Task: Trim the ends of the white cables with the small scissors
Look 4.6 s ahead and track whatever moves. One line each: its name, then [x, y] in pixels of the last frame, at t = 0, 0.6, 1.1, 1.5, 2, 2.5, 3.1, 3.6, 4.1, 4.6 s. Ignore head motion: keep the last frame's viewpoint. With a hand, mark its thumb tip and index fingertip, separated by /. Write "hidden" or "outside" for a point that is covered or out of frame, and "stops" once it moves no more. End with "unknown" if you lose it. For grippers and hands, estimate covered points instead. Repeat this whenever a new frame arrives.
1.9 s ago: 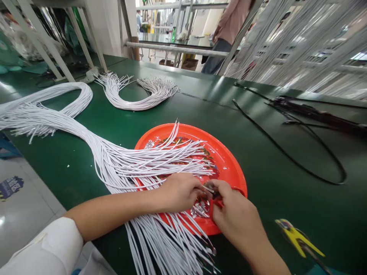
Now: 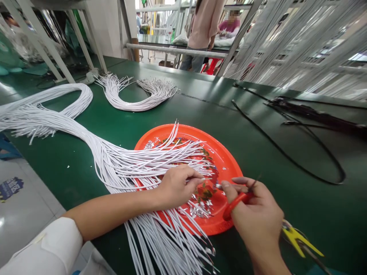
small red-handled scissors: [239, 199] [229, 193] [226, 193] [226, 192] [238, 202] [235, 201] [224, 199] [227, 202] [233, 202] [224, 200]
white cable: [201, 180] [200, 213] hidden hidden hidden hidden hidden hidden hidden hidden
white cable: hidden hidden hidden [190, 163] [208, 183] [209, 185] [206, 183] [205, 186] [206, 183] [205, 181]
left hand: [201, 179]/[203, 182] [201, 219]/[198, 226] [205, 205]/[203, 201] [181, 171]/[181, 173] [207, 185]/[206, 190] [207, 188]/[208, 194] [204, 184]/[204, 189] [201, 189]/[203, 195] [203, 185]/[204, 188] [202, 183]/[202, 187]
right hand: [222, 181]/[231, 182] [217, 180]/[222, 182] [214, 181]/[220, 181] [215, 180]/[219, 181] [219, 184]/[227, 182] [216, 183]/[224, 183] [211, 183]/[217, 185] [211, 184]/[218, 185] [216, 184]/[221, 184] [211, 184]/[216, 184]

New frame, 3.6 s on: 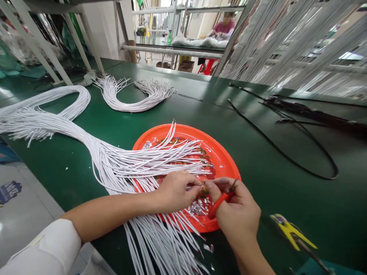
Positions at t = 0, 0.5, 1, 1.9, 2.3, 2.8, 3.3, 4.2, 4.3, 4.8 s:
small red-handled scissors: [223, 199] [229, 199] [221, 197] [223, 197] [222, 197] [233, 201] [208, 195] [205, 196] [205, 196] [221, 198]
white cable: [202, 184] [203, 181] [202, 179] [202, 182] [202, 182] [201, 178] [199, 176] [198, 179] [198, 179] [202, 181]
left hand: [198, 187]/[201, 193] [200, 183]/[202, 186] [199, 181]/[200, 185] [200, 184]/[202, 187] [199, 183]/[201, 186] [200, 180]/[200, 171] [197, 177]/[201, 176] [198, 182]/[201, 186] stops
right hand: [208, 182]/[215, 182] [212, 182]/[218, 181] [207, 181]/[213, 182] [207, 182]/[216, 182] [207, 183]/[217, 189] [213, 182]/[224, 184] [197, 188]/[200, 191] [198, 189]/[198, 190] [197, 189]/[197, 189] [212, 185]/[211, 176]

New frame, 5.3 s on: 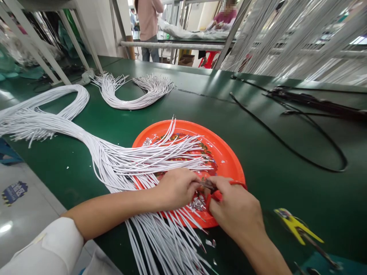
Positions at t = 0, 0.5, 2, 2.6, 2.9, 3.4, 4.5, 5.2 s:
small red-handled scissors: [216, 191] [235, 203] [220, 196] [224, 195] [221, 195] [217, 206] [216, 188] [218, 193]
white cable: [200, 182] [210, 194] [203, 179] [202, 178] [202, 180] [199, 174] [199, 171] [201, 176]
left hand: [197, 184]/[200, 186] [202, 193]/[210, 198] [201, 181]/[205, 183] [199, 179]/[203, 183] [200, 181]/[202, 185] [196, 174]/[198, 180] [198, 171]/[199, 176] [201, 178]/[203, 179]
right hand: [213, 191]/[206, 181] [209, 195]/[222, 192] [207, 181]/[216, 187] [209, 186]/[209, 185] [208, 185]/[209, 182] [202, 186]/[214, 192] [210, 183]/[209, 174] [208, 180]/[211, 177]

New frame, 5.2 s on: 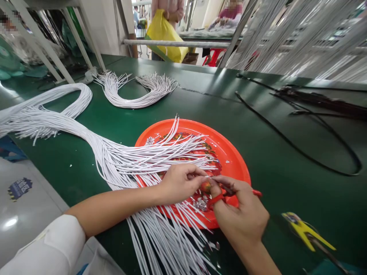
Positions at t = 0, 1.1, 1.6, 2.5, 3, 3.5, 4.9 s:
small red-handled scissors: [224, 195] [220, 187] stops
right hand: [213, 181]/[216, 178] [218, 184]/[218, 176] [222, 185]/[216, 178] [225, 185]/[219, 178] [223, 187]/[218, 178] [224, 185]/[217, 175] [217, 184]/[219, 178]

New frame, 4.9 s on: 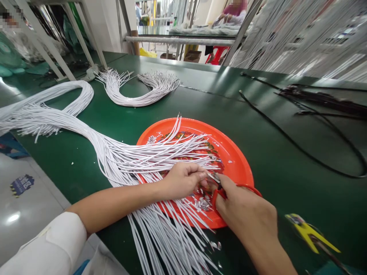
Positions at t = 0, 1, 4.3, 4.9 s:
small red-handled scissors: [221, 188] [245, 195] hidden hidden
right hand: [220, 183]/[221, 178] [223, 177]/[228, 170] unknown

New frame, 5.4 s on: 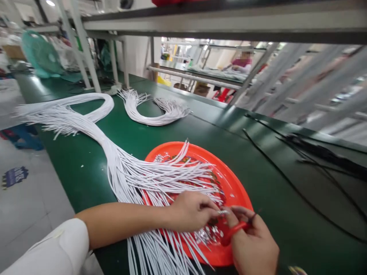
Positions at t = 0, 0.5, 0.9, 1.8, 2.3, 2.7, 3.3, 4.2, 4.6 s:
small red-handled scissors: [240, 227] [241, 232] [244, 231] [229, 230] [220, 225] [239, 233] [236, 229] [217, 225] [217, 226]
white cable: [220, 212] [216, 209] [217, 207] [217, 205] [217, 205] [216, 210] stops
left hand: [218, 213]/[220, 215] [213, 210]/[214, 213] [216, 208]/[216, 211] [215, 206]/[215, 207] [216, 206]/[216, 207] [215, 212]/[218, 215] [216, 209]/[213, 210] stops
right hand: [224, 209]/[232, 212] [223, 211]/[230, 211] [226, 209]/[233, 211] [213, 213]/[216, 212] [210, 213]/[210, 211] [224, 214]/[230, 214] [221, 211]/[228, 212] [211, 215]/[210, 217] [212, 215]/[210, 217]

